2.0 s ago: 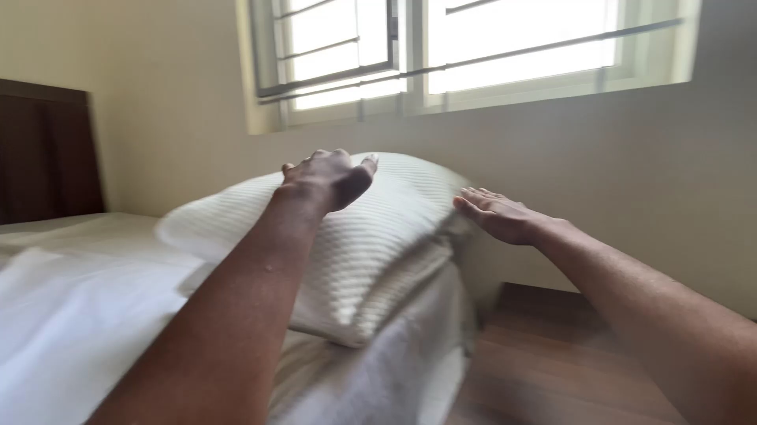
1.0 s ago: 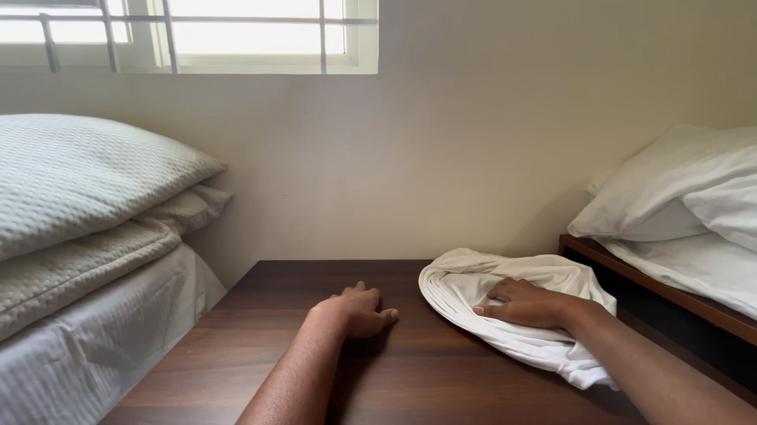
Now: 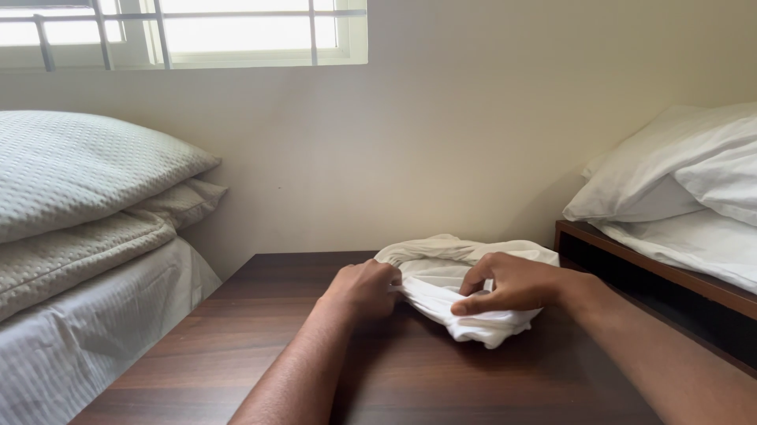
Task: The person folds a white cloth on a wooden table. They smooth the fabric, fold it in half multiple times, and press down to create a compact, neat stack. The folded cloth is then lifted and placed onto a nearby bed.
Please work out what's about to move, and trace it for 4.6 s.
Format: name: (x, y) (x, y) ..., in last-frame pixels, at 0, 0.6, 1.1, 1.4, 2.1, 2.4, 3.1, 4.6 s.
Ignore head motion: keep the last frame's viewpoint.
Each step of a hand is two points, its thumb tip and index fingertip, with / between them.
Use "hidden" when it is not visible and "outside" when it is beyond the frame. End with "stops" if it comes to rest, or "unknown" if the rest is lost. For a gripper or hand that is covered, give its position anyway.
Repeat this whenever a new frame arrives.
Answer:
white pillowcase cloth: (467, 283) (463, 283) (465, 272) (470, 262) (475, 253) (472, 244) (459, 266) (426, 275)
left hand: (391, 299)/(398, 290) (417, 250)/(373, 240) (486, 301)/(435, 281) (424, 314)/(408, 270) (338, 259)/(326, 251) (317, 234)/(310, 242) (298, 238)/(293, 239) (288, 256)/(276, 280)
right hand: (457, 309)/(471, 305) (426, 297)/(435, 305) (477, 230)/(459, 239) (485, 221)/(478, 217) (586, 199)/(582, 200) (611, 185)/(607, 182) (594, 209)/(599, 217) (576, 223)/(578, 264)

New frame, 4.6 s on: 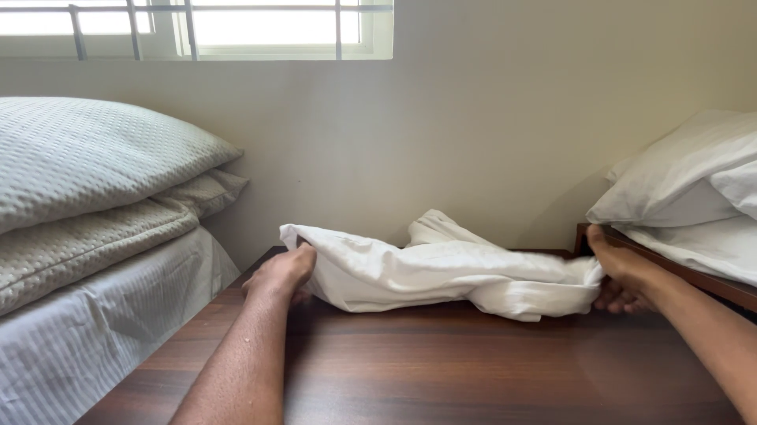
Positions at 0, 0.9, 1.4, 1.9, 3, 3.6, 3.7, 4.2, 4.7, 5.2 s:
white pillowcase cloth: (444, 272) (428, 234) (425, 275) (429, 244) (431, 259) (447, 265) (448, 273) (436, 279) (402, 267) (390, 271)
left hand: (308, 247)/(296, 271) (309, 189)/(301, 171) (441, 263)/(381, 304) (308, 237)/(309, 239) (392, 294)/(395, 289) (417, 232)/(418, 230) (424, 259)/(426, 254) (440, 324)/(393, 307) (377, 289)/(340, 280) (457, 281)/(469, 273)
right hand: (599, 225)/(599, 267) (589, 201)/(576, 199) (473, 291)/(473, 298) (572, 250)/(554, 245) (518, 299)/(516, 289) (561, 224)/(555, 226) (557, 235)/(552, 238) (517, 307)/(523, 285) (538, 239)/(526, 237) (524, 289)/(539, 299)

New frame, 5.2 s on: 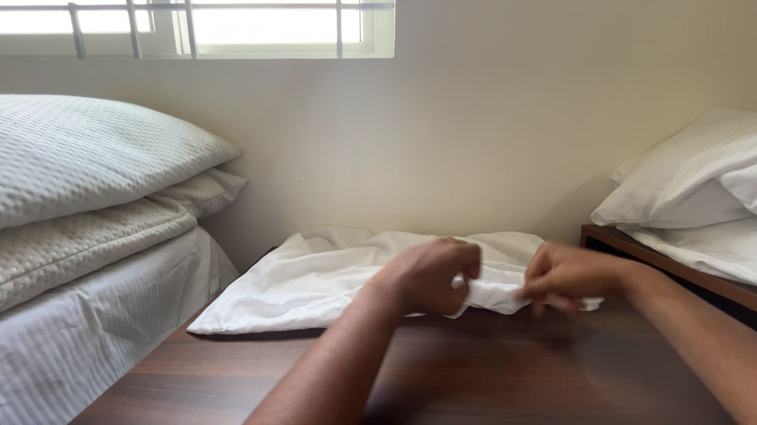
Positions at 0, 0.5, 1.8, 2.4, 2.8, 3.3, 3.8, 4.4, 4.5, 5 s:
white pillowcase cloth: (390, 274) (380, 276) (424, 266) (404, 288) (392, 289) (387, 287) (388, 283) (374, 285) stops
left hand: (458, 284)/(470, 276) (473, 246)/(459, 253) (435, 246)/(426, 233) (424, 275)/(424, 251) (494, 320)/(465, 293) (467, 307)/(456, 292) (492, 276)/(464, 251) (435, 204)/(425, 220) (446, 205)/(436, 226) (458, 230)/(444, 242)
right hand: (526, 293)/(542, 302) (466, 274)/(506, 280) (589, 218)/(580, 208) (525, 278)/(552, 289) (542, 295)/(559, 316) (516, 297)/(502, 285) (525, 227)/(521, 223) (503, 286)/(495, 290) (503, 297)/(476, 276) (486, 261)/(483, 266)

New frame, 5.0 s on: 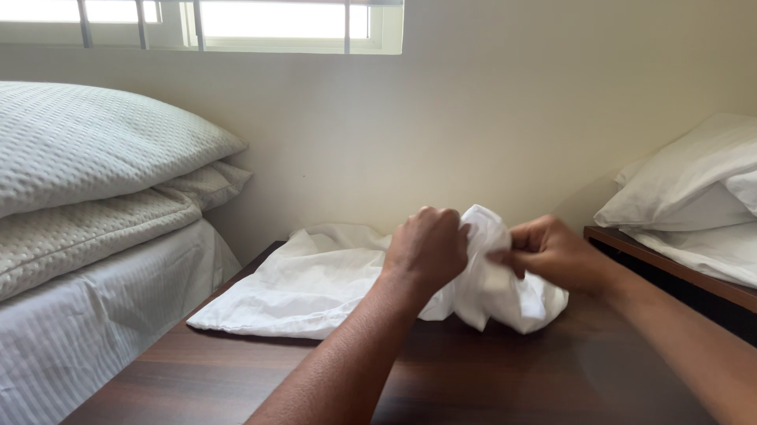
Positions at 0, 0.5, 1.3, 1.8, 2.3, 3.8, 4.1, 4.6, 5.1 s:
white pillowcase cloth: (378, 281) (442, 253) (443, 297) (447, 292) (457, 309) (446, 300) (448, 292) (439, 279) (442, 286)
left hand: (464, 229)/(450, 241) (378, 231)/(379, 232) (380, 294)/(370, 276) (335, 176)/(328, 204) (304, 299)/(281, 293) (397, 223)/(376, 243) (481, 347)/(444, 318) (425, 271)/(436, 262) (454, 259)/(450, 260)
right hand: (492, 261)/(488, 266) (579, 203)/(574, 212) (563, 309)/(556, 302) (591, 203)/(573, 236) (572, 301)/(570, 316) (554, 259)/(581, 260) (505, 315)/(514, 318) (506, 315)/(504, 283) (459, 284)/(474, 270)

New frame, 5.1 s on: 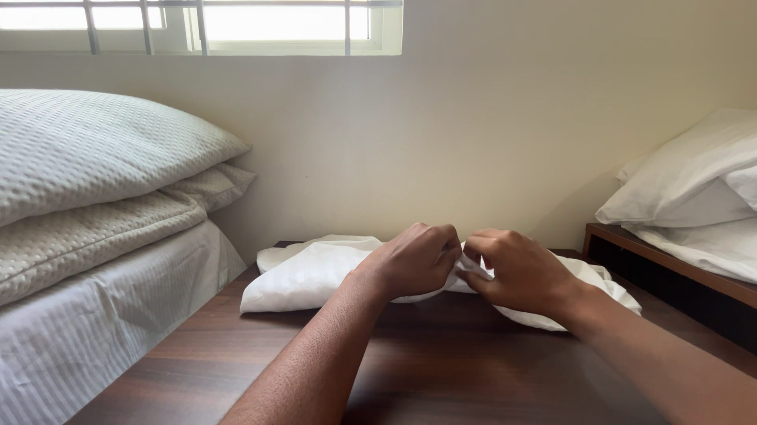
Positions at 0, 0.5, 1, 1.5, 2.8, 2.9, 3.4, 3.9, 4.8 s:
white pillowcase cloth: (444, 281) (438, 268) (438, 286) (447, 285) (447, 281) (446, 281) (433, 286) (424, 307) (417, 304)
left hand: (454, 254)/(450, 255) (405, 247)/(412, 247) (434, 286)/(431, 267) (449, 269)/(417, 245) (322, 293)/(326, 280) (322, 287)/(328, 277) (296, 283)/(297, 291) (310, 303)/(284, 281) (273, 263)/(262, 264)
right hand: (459, 278)/(475, 265) (483, 257)/(506, 269) (465, 299)/(448, 273) (472, 269)/(484, 282) (477, 274)/(479, 284) (478, 274)/(480, 284) (476, 275)/(468, 279) (477, 282)/(484, 284) (499, 299)/(539, 288)

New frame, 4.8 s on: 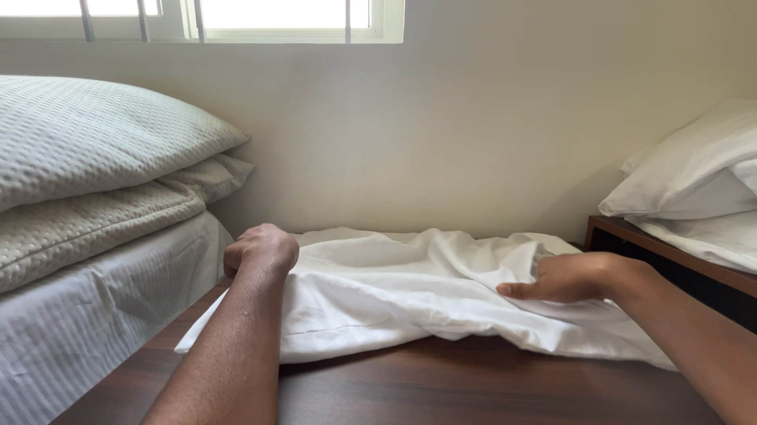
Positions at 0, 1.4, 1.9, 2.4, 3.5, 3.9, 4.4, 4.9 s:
white pillowcase cloth: (420, 295) (425, 298) (426, 302) (422, 307) (421, 310) (422, 311) stops
left hand: (273, 253)/(262, 254) (574, 375)/(587, 374) (524, 329)/(503, 297) (621, 326)/(583, 338) (602, 309)/(605, 305) (634, 344)/(614, 335) (674, 337)/(652, 366) (634, 357)/(656, 353)
right hand: (505, 291)/(546, 280) (595, 239)/(596, 249) (603, 284)/(632, 278) (559, 240)/(545, 264) (567, 274)/(564, 284) (601, 301)/(629, 291) (590, 276)/(595, 277) (557, 281)/(560, 273)

